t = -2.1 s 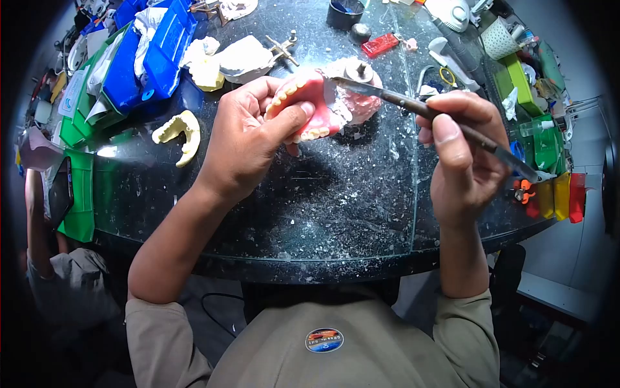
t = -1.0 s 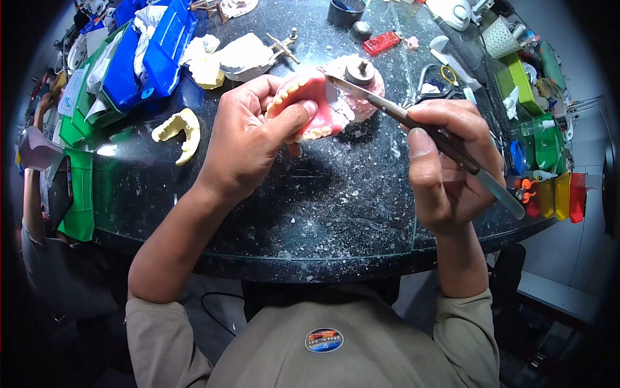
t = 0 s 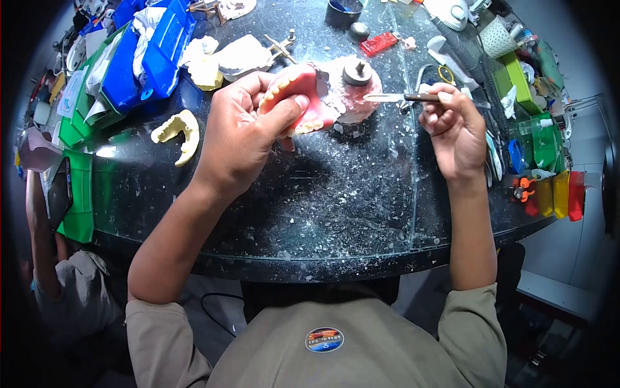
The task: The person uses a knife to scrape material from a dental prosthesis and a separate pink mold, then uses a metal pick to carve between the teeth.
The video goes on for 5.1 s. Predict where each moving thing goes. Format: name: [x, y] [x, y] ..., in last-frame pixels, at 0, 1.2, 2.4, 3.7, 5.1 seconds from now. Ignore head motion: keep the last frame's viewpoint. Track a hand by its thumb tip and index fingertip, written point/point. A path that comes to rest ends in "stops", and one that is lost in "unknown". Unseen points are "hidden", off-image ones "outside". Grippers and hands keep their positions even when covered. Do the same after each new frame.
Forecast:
wax knife with wooden handle: [422, 98] [451, 84] [425, 118] [412, 143] [410, 148]
left hand: [302, 99]/[303, 97] [304, 106]/[306, 103] [306, 106]/[304, 106] [300, 99]/[300, 90] [294, 96]/[292, 86]
right hand: [447, 93]/[432, 91] [458, 90]/[455, 75] [417, 121]/[416, 102] [397, 143]/[397, 123] [401, 151]/[395, 129]

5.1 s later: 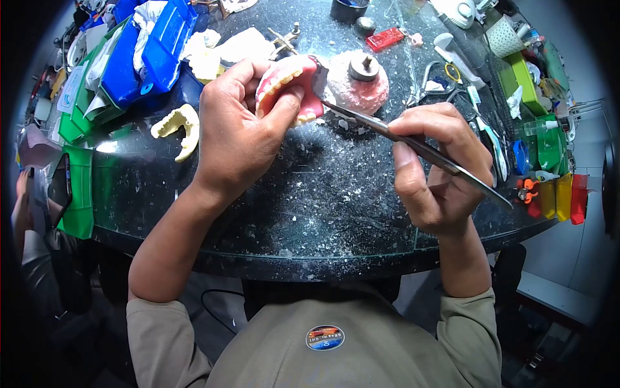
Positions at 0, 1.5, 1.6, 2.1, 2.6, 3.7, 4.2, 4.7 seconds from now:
pink wax denture on plaster cast: [294, 89] [301, 91] [302, 90] [301, 91] [307, 95] [294, 89] [292, 88] hidden
wax knife with wooden handle: [419, 145] [428, 96] [434, 92] [466, 82] [463, 83] [465, 84] [445, 117] [440, 137]
left hand: [299, 89]/[297, 79] [307, 94]/[313, 86] [306, 95]/[314, 88] [309, 95]/[315, 86] [318, 101]/[319, 93] [310, 91]/[307, 91] [309, 88]/[309, 89] unknown
right hand: [410, 149]/[404, 126] [452, 91]/[436, 90] [459, 90]/[444, 86] [471, 84]/[469, 70] [468, 86]/[466, 70] [470, 88]/[469, 72] [450, 123]/[450, 103] [434, 145]/[434, 120]

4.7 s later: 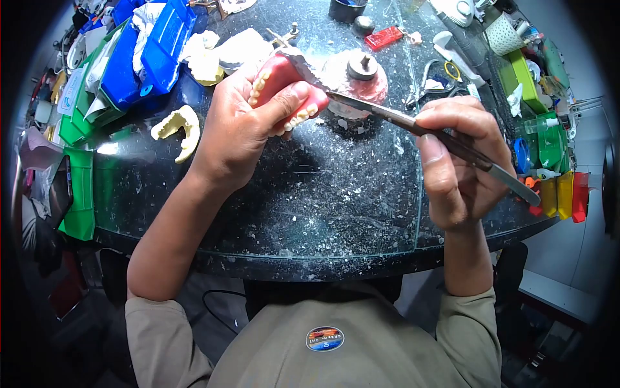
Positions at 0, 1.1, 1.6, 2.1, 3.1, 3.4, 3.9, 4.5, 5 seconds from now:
pink wax denture on plaster cast: hidden [287, 86] [286, 91] [292, 91] [300, 100] [302, 100] [316, 110] [303, 92] [302, 103]
wax knife with wooden handle: [438, 136] [439, 136] [445, 123] [459, 103] [468, 102] [469, 103] [472, 102] [466, 94] [456, 87]
right hand: [432, 143]/[431, 119] [433, 146]/[436, 119] [449, 138]/[453, 108] [474, 119]/[480, 95] [485, 120]/[486, 95] [485, 121]/[487, 96] [487, 121]/[491, 97] [478, 109]/[477, 87] [474, 100]/[466, 83]

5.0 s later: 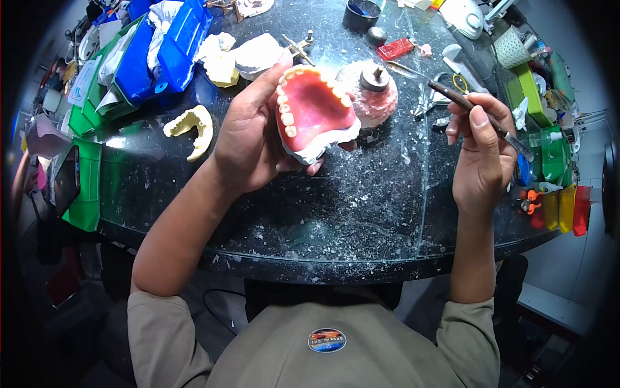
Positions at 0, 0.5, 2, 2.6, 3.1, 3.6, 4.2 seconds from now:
pink wax denture on plaster cast: [316, 111] [310, 95] [360, 163] [360, 166] [360, 168] stops
wax knife with wooden handle: [463, 102] [450, 106] [455, 161] [452, 167] [452, 167] [451, 170] [449, 172]
left hand: [275, 59]/[335, 90] [261, 69]/[324, 71] [324, 111]/[379, 151] [325, 113]/[375, 146] [325, 116]/[377, 151] [327, 117]/[379, 159] [329, 116]/[388, 159]
right hand: [480, 114]/[473, 98] [478, 108]/[463, 99] [475, 174]/[475, 145] [467, 180]/[468, 152] [466, 179]/[467, 151] [463, 183]/[465, 154] [459, 186]/[461, 161]

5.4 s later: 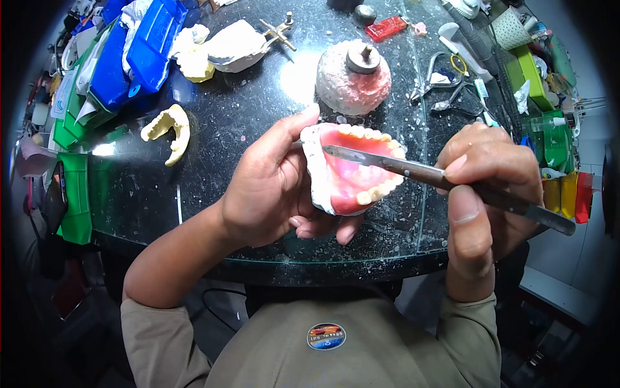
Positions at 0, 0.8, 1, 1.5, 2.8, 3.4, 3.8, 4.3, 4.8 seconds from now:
pink wax denture on plaster cast: [352, 168] [356, 178] [355, 180] [356, 182] [355, 162] [354, 161] [353, 162] [353, 162] [358, 171]
wax knife with wooden handle: [451, 181] [443, 152] [443, 147] [444, 144] [463, 76] [445, 134] [448, 145] [448, 147] [449, 152]
left hand: [306, 107]/[382, 162] [315, 115]/[384, 176] [314, 115]/[383, 179] [311, 118]/[379, 188] [305, 108]/[371, 152] [303, 118]/[361, 142] [307, 117]/[369, 134] [308, 118]/[370, 136] [312, 130]/[364, 137]
right hand: [459, 201]/[465, 167] [475, 153]/[462, 129] [475, 151]/[460, 129] [474, 145]/[461, 123] [487, 87]/[474, 68] [486, 137]/[467, 118] [488, 148]/[467, 126] [490, 150]/[469, 129] unknown

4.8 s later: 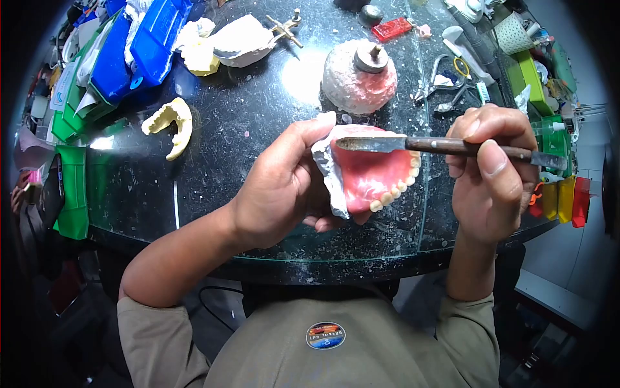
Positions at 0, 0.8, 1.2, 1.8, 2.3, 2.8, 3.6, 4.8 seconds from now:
wax knife with wooden handle: [457, 152] [458, 159] [459, 157] [455, 165] [454, 169] [456, 158] [456, 157] [457, 94]
left hand: [320, 127]/[371, 136] [323, 119]/[376, 148] [324, 118]/[377, 148] [325, 119]/[382, 148] [324, 116]/[383, 152] [322, 119]/[380, 160] [327, 120]/[376, 154] [311, 117]/[379, 149]

